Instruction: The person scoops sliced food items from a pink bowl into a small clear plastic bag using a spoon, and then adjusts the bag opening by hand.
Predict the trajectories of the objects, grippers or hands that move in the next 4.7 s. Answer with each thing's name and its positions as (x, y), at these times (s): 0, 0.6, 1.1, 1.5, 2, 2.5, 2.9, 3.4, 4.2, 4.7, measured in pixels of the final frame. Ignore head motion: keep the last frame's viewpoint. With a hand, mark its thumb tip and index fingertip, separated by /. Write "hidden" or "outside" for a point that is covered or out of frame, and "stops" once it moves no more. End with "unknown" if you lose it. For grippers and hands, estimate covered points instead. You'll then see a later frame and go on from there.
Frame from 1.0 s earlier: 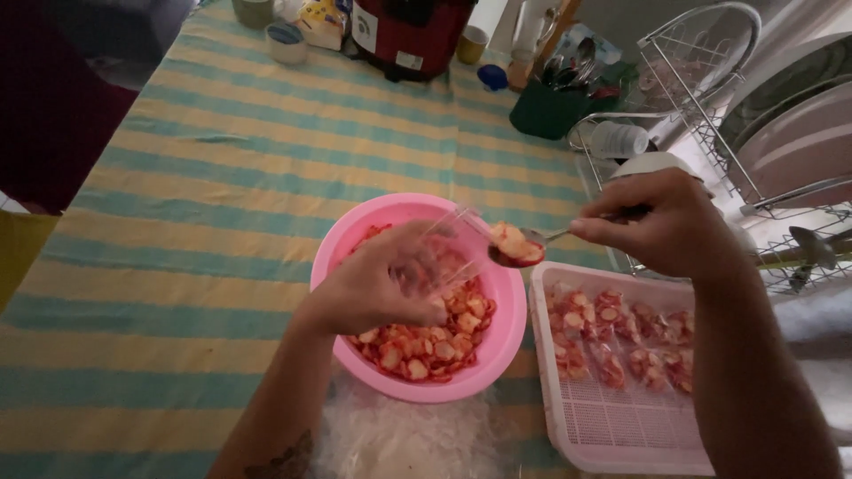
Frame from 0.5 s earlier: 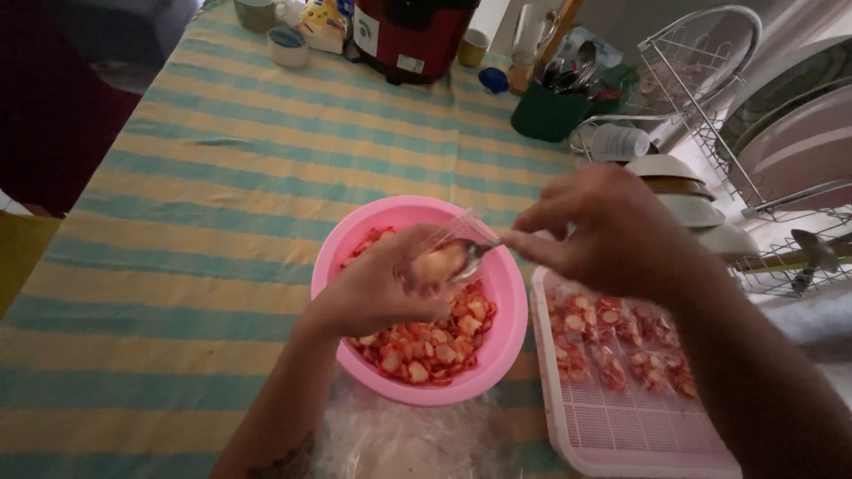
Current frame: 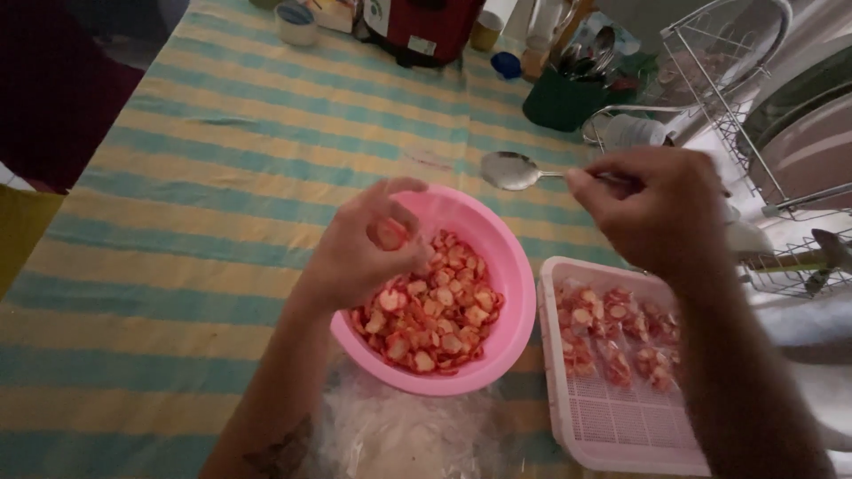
metal spoon: (538, 173) (470, 252) (456, 266) (457, 261) (455, 261) (528, 223) (544, 197) (488, 215) (458, 243) (453, 265)
small clear plastic bag: (403, 217) (414, 222) (416, 220) (414, 221) (415, 222) (421, 227) (433, 235) (438, 235) (416, 217) (413, 215)
left hand: (434, 246)/(423, 235) (437, 253)/(445, 190) (434, 254)/(444, 188) (435, 256)/(444, 190) (435, 254)/(444, 189) (446, 269)/(455, 200) (457, 278)/(473, 222) (460, 291)/(467, 217) (443, 261)/(436, 191) (439, 250)/(437, 196)
right hand: (570, 176)/(578, 185) (457, 253)/(468, 261) (442, 271)/(449, 271) (441, 266)/(445, 265) (455, 258)/(458, 262) (546, 224)/(553, 215) (571, 193)/(579, 193) (512, 214)/(520, 217) (468, 244)/(474, 239) (436, 261)/(450, 281)

